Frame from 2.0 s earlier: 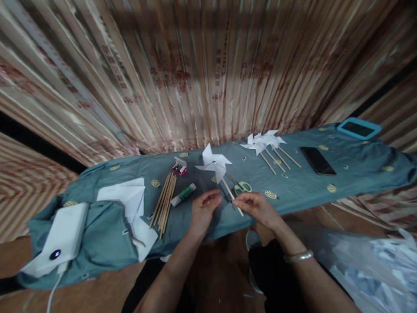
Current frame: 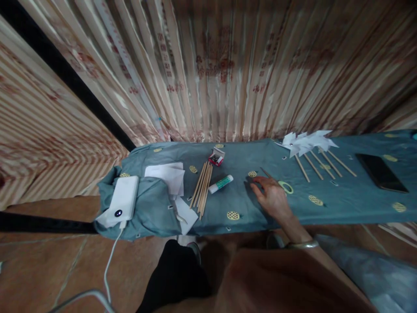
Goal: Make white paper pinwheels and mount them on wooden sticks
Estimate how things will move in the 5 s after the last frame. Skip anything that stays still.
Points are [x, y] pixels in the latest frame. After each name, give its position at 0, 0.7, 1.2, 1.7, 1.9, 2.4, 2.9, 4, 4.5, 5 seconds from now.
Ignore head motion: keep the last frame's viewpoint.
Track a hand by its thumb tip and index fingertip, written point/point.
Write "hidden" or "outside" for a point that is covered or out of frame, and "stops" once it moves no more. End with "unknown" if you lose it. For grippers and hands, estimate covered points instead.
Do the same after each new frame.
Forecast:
white paper square: [171, 178] [171, 178] [171, 178] [172, 179] [177, 175] [242, 197] [253, 201] [246, 199] stops
right hand: [253, 183]/[251, 181] [250, 185]/[248, 183] [247, 185]/[245, 183] [248, 185]/[246, 184] [252, 184]/[248, 183] [255, 216]/[251, 206] [264, 202]/[260, 205] [258, 196]/[257, 199] stops

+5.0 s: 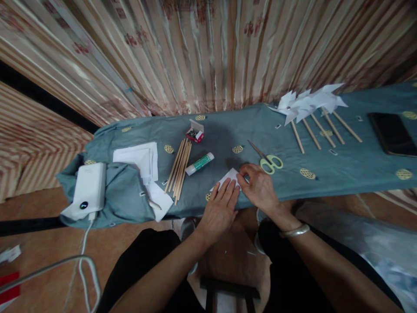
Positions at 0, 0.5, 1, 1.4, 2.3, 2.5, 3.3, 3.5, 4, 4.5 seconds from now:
white paper square: [229, 177] [230, 177] [231, 177] [234, 179] [235, 181] [240, 175] [245, 184] [246, 186] [239, 182] [239, 182]
left hand: [237, 210]/[239, 188] [237, 209]/[240, 187] [237, 208]/[240, 188] [226, 209]/[234, 191] [219, 215]/[220, 196] [228, 209]/[222, 188] [230, 192]/[236, 191] [230, 195]/[236, 192] [235, 193]/[236, 186] [231, 189]/[234, 180]
right hand: [240, 174]/[239, 178] [241, 174]/[239, 177] [240, 176]/[238, 175] [251, 185]/[250, 173] [247, 186]/[245, 181] [254, 184]/[252, 184] [264, 196]/[251, 189] [263, 197]/[252, 190] [251, 187]/[248, 187] [249, 180]/[249, 174]

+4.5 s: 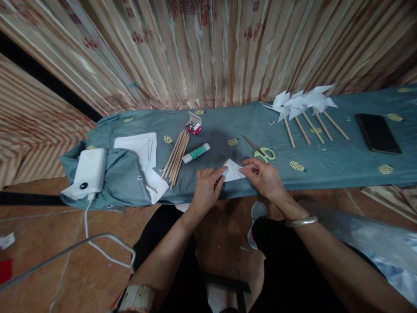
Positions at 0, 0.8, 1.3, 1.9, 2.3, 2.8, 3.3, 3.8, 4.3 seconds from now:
white paper square: [231, 171] [231, 171] [231, 170] [232, 169] [232, 169] [233, 172] [232, 173] [230, 172] [225, 165]
left hand: [223, 177]/[227, 169] [223, 175]/[226, 171] [224, 174]/[226, 172] [224, 175]/[226, 172] [225, 176]/[227, 173] [222, 189]/[227, 182] [208, 191]/[213, 185] [210, 187]/[213, 182] [219, 174]/[217, 181]
right hand: [241, 169]/[241, 164] [240, 168]/[242, 164] [240, 167]/[240, 162] [237, 186]/[229, 179] [237, 188]/[229, 179] [245, 190]/[236, 179] [261, 183]/[255, 175] [246, 172]/[241, 165] [239, 167]/[237, 168]

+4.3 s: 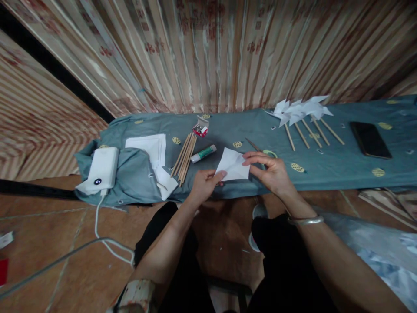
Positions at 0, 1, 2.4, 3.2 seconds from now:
white paper square: [233, 164] [228, 145] [221, 144] [222, 146]
green-handled scissors: [261, 152] [255, 146] [245, 175] [244, 175]
left hand: [227, 172]/[224, 179] [218, 151]/[217, 160] [213, 152]/[208, 163] [214, 153]/[209, 163]
right hand: [246, 165]/[243, 166] [254, 152]/[256, 149] [247, 178]/[236, 178] [248, 179]/[235, 178]

